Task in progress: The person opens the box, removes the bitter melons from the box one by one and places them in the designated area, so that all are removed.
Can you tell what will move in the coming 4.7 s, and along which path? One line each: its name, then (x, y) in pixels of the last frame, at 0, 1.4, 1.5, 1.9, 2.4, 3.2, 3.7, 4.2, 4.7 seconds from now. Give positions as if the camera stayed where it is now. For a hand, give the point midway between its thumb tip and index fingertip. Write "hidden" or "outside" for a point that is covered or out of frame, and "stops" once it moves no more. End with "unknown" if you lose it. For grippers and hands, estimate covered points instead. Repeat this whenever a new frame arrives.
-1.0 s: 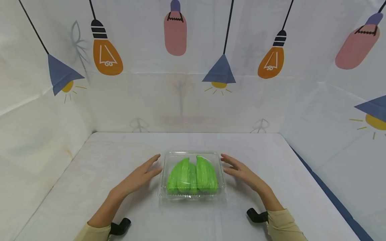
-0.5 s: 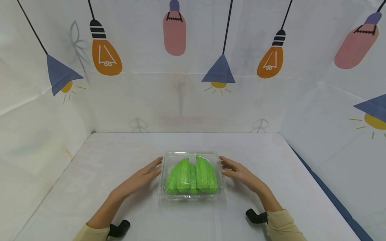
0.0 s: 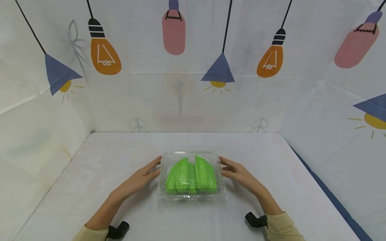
left hand: (160, 165) (160, 167) (160, 167) (160, 168) (160, 168) (159, 172) (159, 176) stops
right hand: (221, 165) (221, 167) (221, 168) (221, 167) (220, 168) (221, 173) (222, 178) stops

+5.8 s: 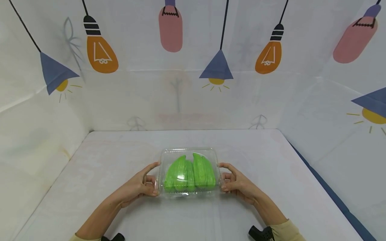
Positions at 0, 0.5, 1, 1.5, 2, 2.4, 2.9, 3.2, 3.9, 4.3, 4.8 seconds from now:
left hand: (157, 179) (157, 180) (157, 182) (156, 182) (157, 182) (158, 182) (156, 183) (156, 186) stops
right hand: (221, 178) (220, 181) (222, 184) (222, 186) (221, 184) (220, 184) (221, 185) (221, 185) (222, 186) stops

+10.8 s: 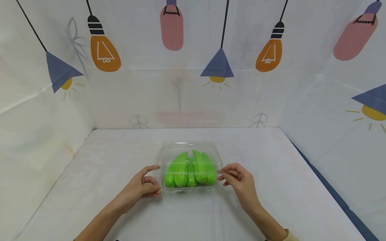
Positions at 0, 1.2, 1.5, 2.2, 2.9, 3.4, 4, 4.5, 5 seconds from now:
right hand: (224, 174) (227, 169) (228, 168) (230, 160) (228, 146) (225, 143) (220, 141) stops

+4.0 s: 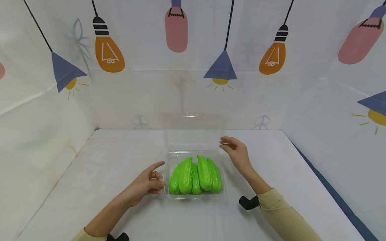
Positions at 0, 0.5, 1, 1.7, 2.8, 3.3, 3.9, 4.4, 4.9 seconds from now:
right hand: (222, 143) (222, 143) (220, 142) (219, 144) (219, 148) (222, 145) (221, 142) (218, 149) (213, 154)

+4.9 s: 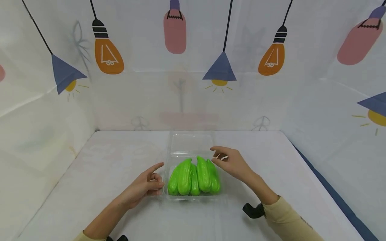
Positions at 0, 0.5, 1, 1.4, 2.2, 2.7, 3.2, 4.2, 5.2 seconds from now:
green bitter melon: (204, 175) (204, 175) (204, 175) (204, 175) (204, 175) (205, 170) (205, 162) (212, 140) (223, 135)
right hand: (212, 156) (205, 164) (200, 169) (198, 171) (201, 173) (204, 170) (206, 163) (213, 140) (225, 133)

